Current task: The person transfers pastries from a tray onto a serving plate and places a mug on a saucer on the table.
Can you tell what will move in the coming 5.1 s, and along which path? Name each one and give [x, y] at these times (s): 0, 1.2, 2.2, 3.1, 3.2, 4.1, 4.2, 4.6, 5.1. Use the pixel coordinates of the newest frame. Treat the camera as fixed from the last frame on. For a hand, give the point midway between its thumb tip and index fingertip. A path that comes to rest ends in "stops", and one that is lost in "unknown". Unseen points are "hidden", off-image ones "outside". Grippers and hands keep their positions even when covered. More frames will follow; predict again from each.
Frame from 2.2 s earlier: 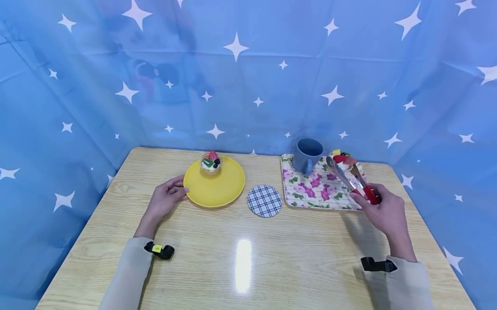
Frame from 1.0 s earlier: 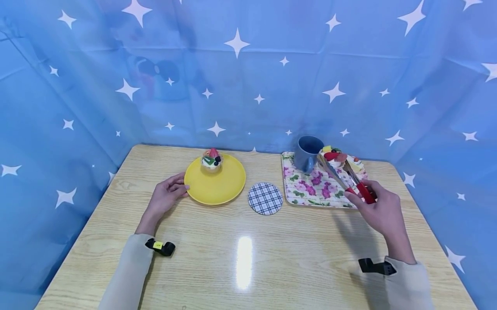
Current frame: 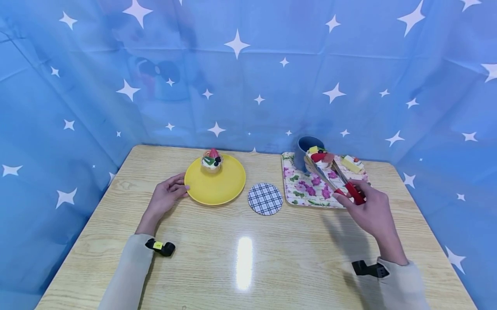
metal tongs with red handles: [337, 180] [316, 182] [302, 183] [286, 184] [285, 184] [270, 186] [268, 185] [262, 186] [256, 188]
cream tart with strawberry and pink wafer: [321, 159] [300, 162] [287, 165] [270, 168] [268, 168] [253, 170] [251, 170] [246, 172] [240, 174]
right hand: [348, 189] [328, 189] [314, 191] [298, 194] [298, 194] [282, 194] [280, 194] [274, 195] [268, 196]

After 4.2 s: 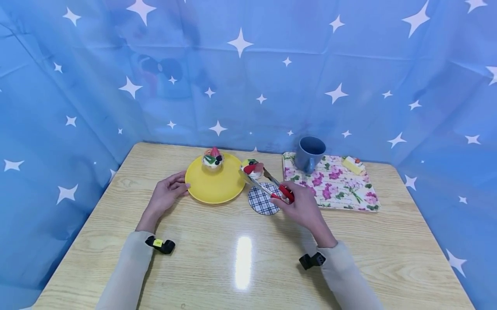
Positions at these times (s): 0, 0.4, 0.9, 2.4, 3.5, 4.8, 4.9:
metal tongs with red handles: [269, 185] [263, 186] [257, 187] [239, 189] [226, 188] [220, 190] [220, 190]
cream tart with strawberry and pink wafer: [252, 170] [247, 172] [241, 173] [224, 176] [210, 178] [204, 178] [203, 178]
right hand: [281, 194] [275, 194] [269, 196] [253, 196] [239, 195] [233, 196] [234, 196]

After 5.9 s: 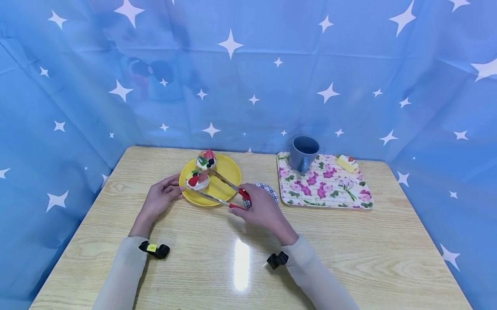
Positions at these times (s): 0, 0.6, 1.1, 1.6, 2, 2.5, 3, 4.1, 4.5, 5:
metal tongs with red handles: [224, 192] [234, 190] [241, 187] [250, 185] [260, 180] [268, 175] [282, 170] [314, 167] [323, 167] [331, 168]
right hand: [239, 199] [248, 199] [257, 196] [265, 194] [275, 189] [284, 184] [296, 181] [326, 177] [335, 177] [344, 178]

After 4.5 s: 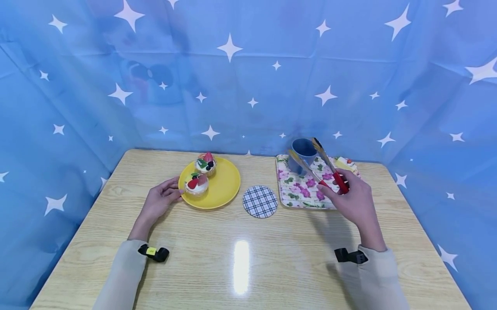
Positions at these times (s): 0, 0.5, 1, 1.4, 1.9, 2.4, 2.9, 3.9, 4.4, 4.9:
metal tongs with red handles: [322, 169] [330, 169] [337, 170] [342, 171] [347, 173] [351, 176] [355, 178] stops
right hand: [334, 179] [342, 180] [350, 180] [354, 180] [359, 182] [363, 185] [367, 187] stops

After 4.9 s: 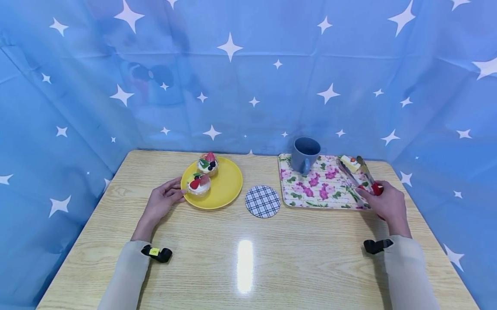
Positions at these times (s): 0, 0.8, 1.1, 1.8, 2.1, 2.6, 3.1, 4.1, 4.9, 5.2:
metal tongs with red handles: [362, 178] [363, 178] [363, 178] [363, 178] [362, 178] [360, 178] [357, 177] [355, 174] stops
yellow cake slice: [350, 164] [351, 164] [351, 164] [350, 163] [349, 163] [347, 162] [342, 161] [339, 157] [337, 153] [334, 151]

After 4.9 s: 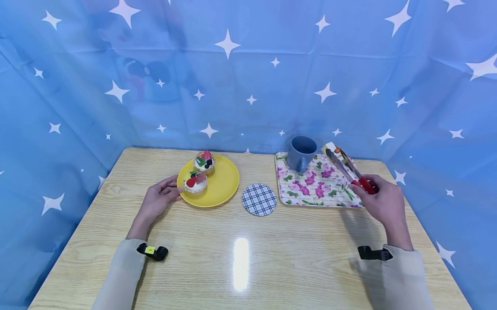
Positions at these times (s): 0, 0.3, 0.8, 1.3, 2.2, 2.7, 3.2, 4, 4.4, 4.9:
metal tongs with red handles: [350, 171] [349, 170] [344, 171] [338, 171] [323, 173] [313, 174] [302, 176] [284, 179] [278, 181] [270, 183]
yellow cake slice: [333, 152] [331, 150] [325, 150] [319, 152] [303, 153] [293, 156] [282, 159] [266, 164] [260, 167] [251, 169]
right hand: [363, 182] [363, 181] [358, 181] [352, 182] [337, 184] [327, 184] [315, 187] [298, 189] [293, 191] [285, 192]

